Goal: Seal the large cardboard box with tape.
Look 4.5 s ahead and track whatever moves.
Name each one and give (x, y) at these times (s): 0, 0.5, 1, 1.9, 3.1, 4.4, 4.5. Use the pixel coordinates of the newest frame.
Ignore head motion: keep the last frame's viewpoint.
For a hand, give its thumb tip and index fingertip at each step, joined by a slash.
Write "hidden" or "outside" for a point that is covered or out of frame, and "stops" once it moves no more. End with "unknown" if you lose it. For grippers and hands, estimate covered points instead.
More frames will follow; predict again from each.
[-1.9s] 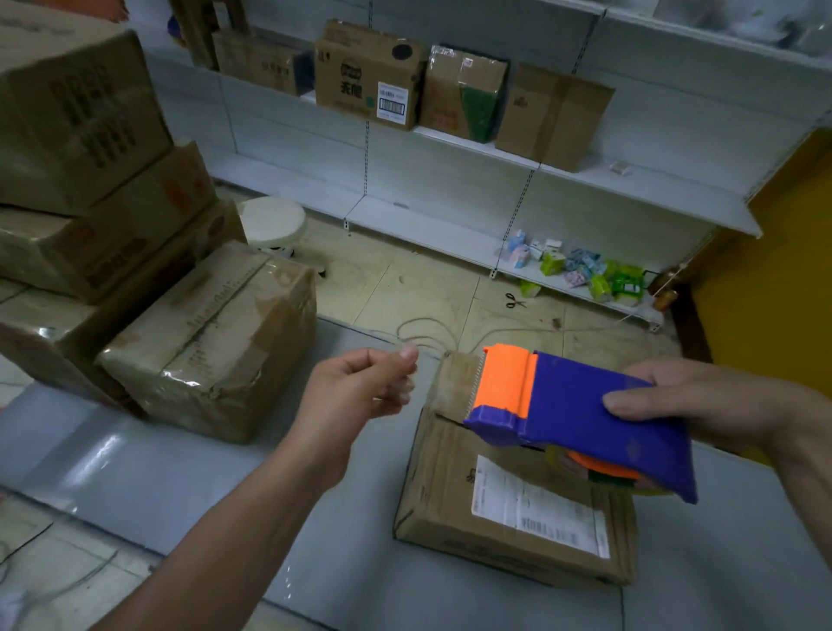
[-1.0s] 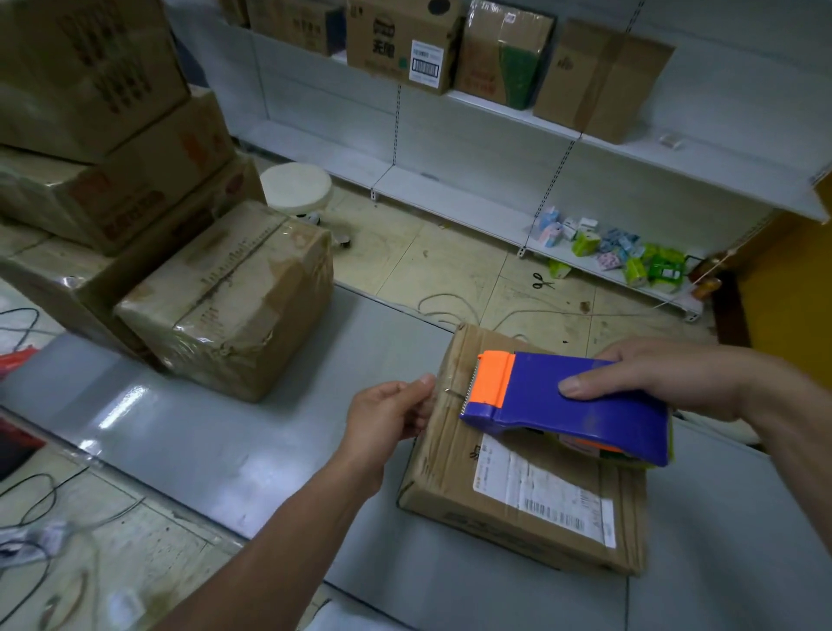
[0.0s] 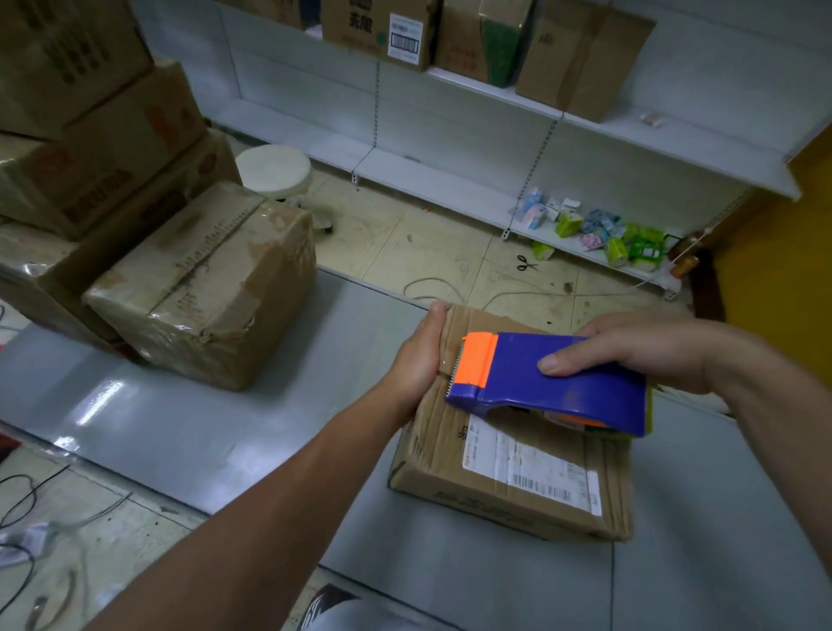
blue and orange tape dispenser: (550, 383) (559, 381) (588, 397) (750, 477) (738, 480) (705, 516) (704, 516)
large cardboard box with white label: (511, 436) (523, 434) (528, 443) (545, 453) (548, 437) (579, 444) (579, 444)
left hand: (443, 299)/(472, 327) (519, 453)/(477, 300) (524, 450)/(485, 313) (514, 516)/(551, 355) (504, 488)/(562, 342) (625, 550)/(655, 391) (664, 548)/(659, 421)
right hand: (540, 367)/(549, 384) (541, 369)/(551, 382) (591, 386)/(575, 402) (793, 482)/(718, 478) (787, 491)/(707, 489) (741, 542)/(674, 524) (741, 543)/(679, 530)

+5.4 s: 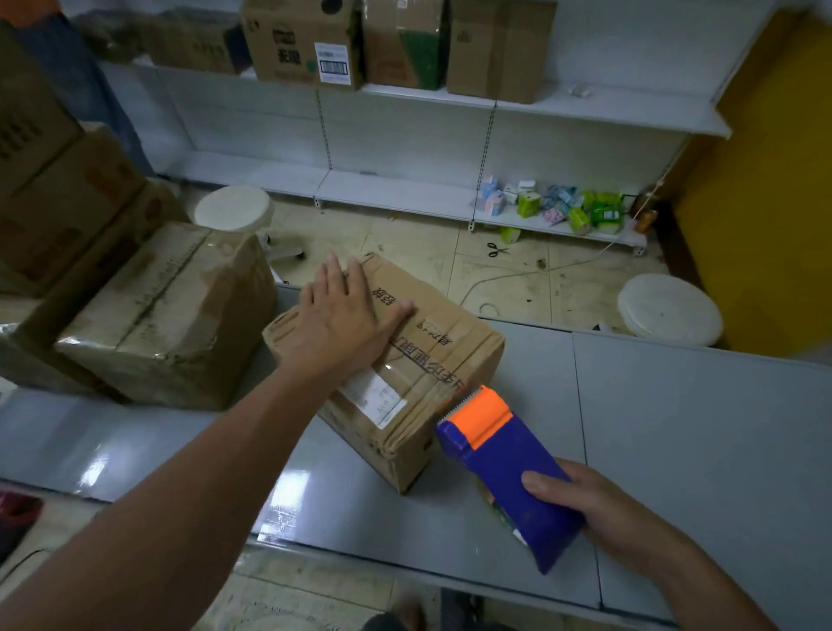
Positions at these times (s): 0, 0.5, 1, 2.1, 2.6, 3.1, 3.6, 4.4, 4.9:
blue and orange tape dispenser: (512, 476) (463, 496) (474, 521) (492, 492) (527, 441) (534, 445) (534, 445) (536, 453) (536, 453)
large cardboard box with white label: (386, 368) (382, 362) (384, 359) (377, 359) (372, 360) (377, 358) (385, 364) (375, 403) (373, 411)
left hand: (409, 300)/(356, 254) (409, 275)/(363, 273) (410, 273)/(359, 280) (408, 274)/(356, 280) (401, 267)/(351, 277) (405, 266)/(356, 274) (401, 268)/(344, 291) (296, 337)/(329, 368) (380, 372)/(325, 332)
right hand: (522, 488)/(499, 490) (469, 507)/(452, 516) (480, 536)/(462, 544) (469, 469)/(485, 489) (505, 463)/(541, 469) (501, 475)/(544, 477) (500, 441)/(511, 414) (453, 375)/(482, 352) (407, 372)/(457, 355)

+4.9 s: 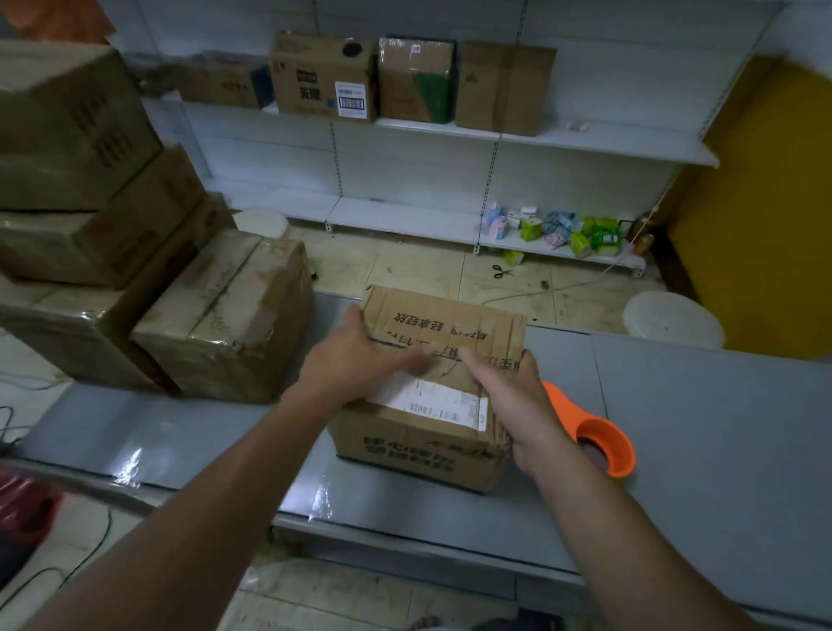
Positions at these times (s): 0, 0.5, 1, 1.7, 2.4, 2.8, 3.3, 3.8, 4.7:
large cardboard box with white label: (426, 388) (431, 385) (425, 383) (435, 322) (331, 228) (403, 277) (365, 301) (345, 316) hidden
left hand: (437, 349)/(377, 321) (420, 333)/(374, 319) (382, 324)/(384, 318) (363, 298)/(360, 280) (212, 180)/(217, 157) (327, 270)/(284, 215) (327, 288)/(298, 260) (328, 277)/(322, 275) outside
right hand: (460, 349)/(496, 343) (470, 350)/(494, 338) (487, 358)/(501, 331) (492, 283)/(504, 248) (360, 162)/(353, 143) (421, 224)/(419, 197) (379, 270)/(409, 259) (385, 254)/(404, 265) outside

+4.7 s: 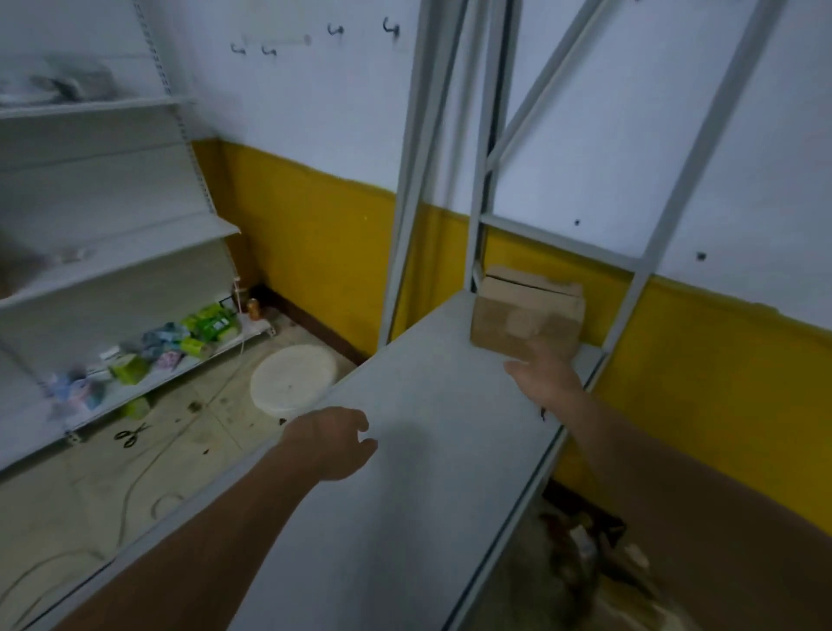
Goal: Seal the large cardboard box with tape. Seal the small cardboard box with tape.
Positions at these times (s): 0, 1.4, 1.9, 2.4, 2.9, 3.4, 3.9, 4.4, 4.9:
small plain cardboard box: (526, 316) (541, 285) (431, 302) outside outside outside outside outside outside
left hand: (378, 434)/(368, 419) (510, 270)/(479, 274) (383, 305)/(362, 296) outside outside outside outside outside outside
right hand: (505, 359)/(514, 350) (566, 282)/(575, 278) (457, 281)/(455, 263) (125, 526)/(122, 454) outside outside outside outside outside

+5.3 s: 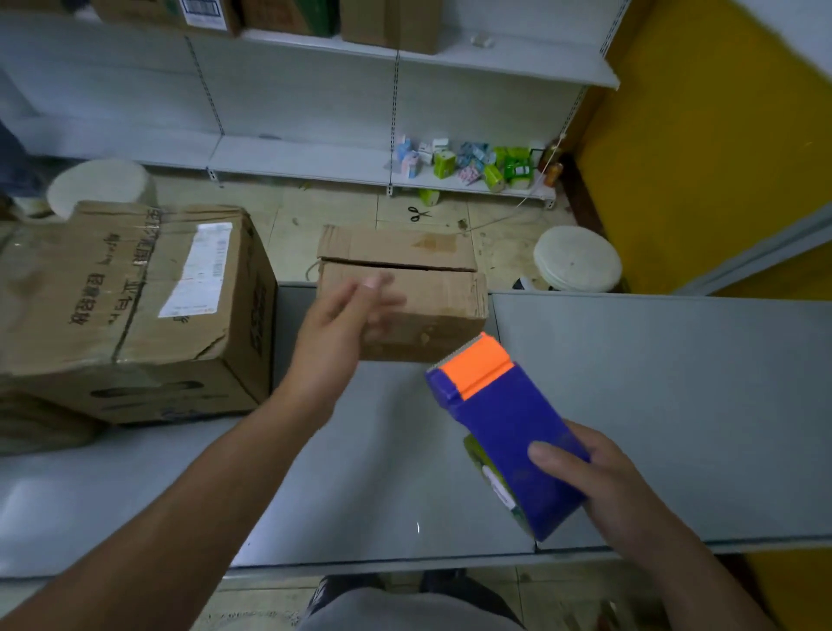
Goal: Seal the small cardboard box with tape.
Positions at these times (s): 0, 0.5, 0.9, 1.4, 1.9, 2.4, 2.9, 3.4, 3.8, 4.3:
blue and orange tape dispenser: (507, 436) (479, 443) (472, 433) (495, 403) (501, 385) (518, 353) (512, 358) (516, 357) (516, 342) (547, 340)
left hand: (374, 280)/(395, 281) (411, 363)/(435, 425) (423, 391)/(422, 422) (448, 359)/(459, 388) (464, 358)/(470, 353) (424, 295)/(438, 325) (459, 333)/(482, 390) (471, 332)/(470, 368) (456, 323)/(449, 342) (383, 233)/(357, 260)
right hand: (534, 467)/(503, 443) (521, 448)/(461, 446) (512, 457)/(454, 437) (549, 410)/(485, 408) (563, 388)/(494, 379) (594, 350)/(516, 349) (532, 331)/(488, 338) (534, 332)/(489, 333) (577, 317)/(515, 350) (618, 321)/(554, 343)

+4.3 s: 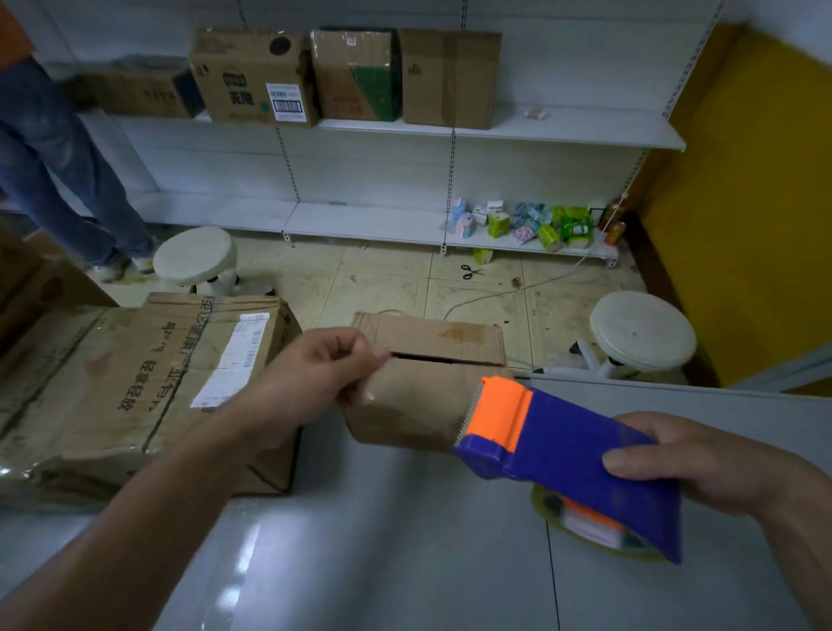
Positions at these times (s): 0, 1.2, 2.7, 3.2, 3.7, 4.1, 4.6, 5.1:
blue and orange tape dispenser: (573, 466) (574, 412) (565, 395) stops
left hand: (387, 349)/(360, 376) (366, 342)/(387, 350) (341, 375)/(358, 397) (344, 377)/(360, 397) (342, 382)/(349, 404) (345, 380)/(343, 410) (344, 403)/(338, 438) (350, 412)/(365, 417)
right hand: (640, 486)/(576, 478) (614, 426)/(574, 428) (588, 402)/(564, 403) (590, 404)/(564, 410) (583, 403)/(566, 407) (578, 400)/(564, 406) stops

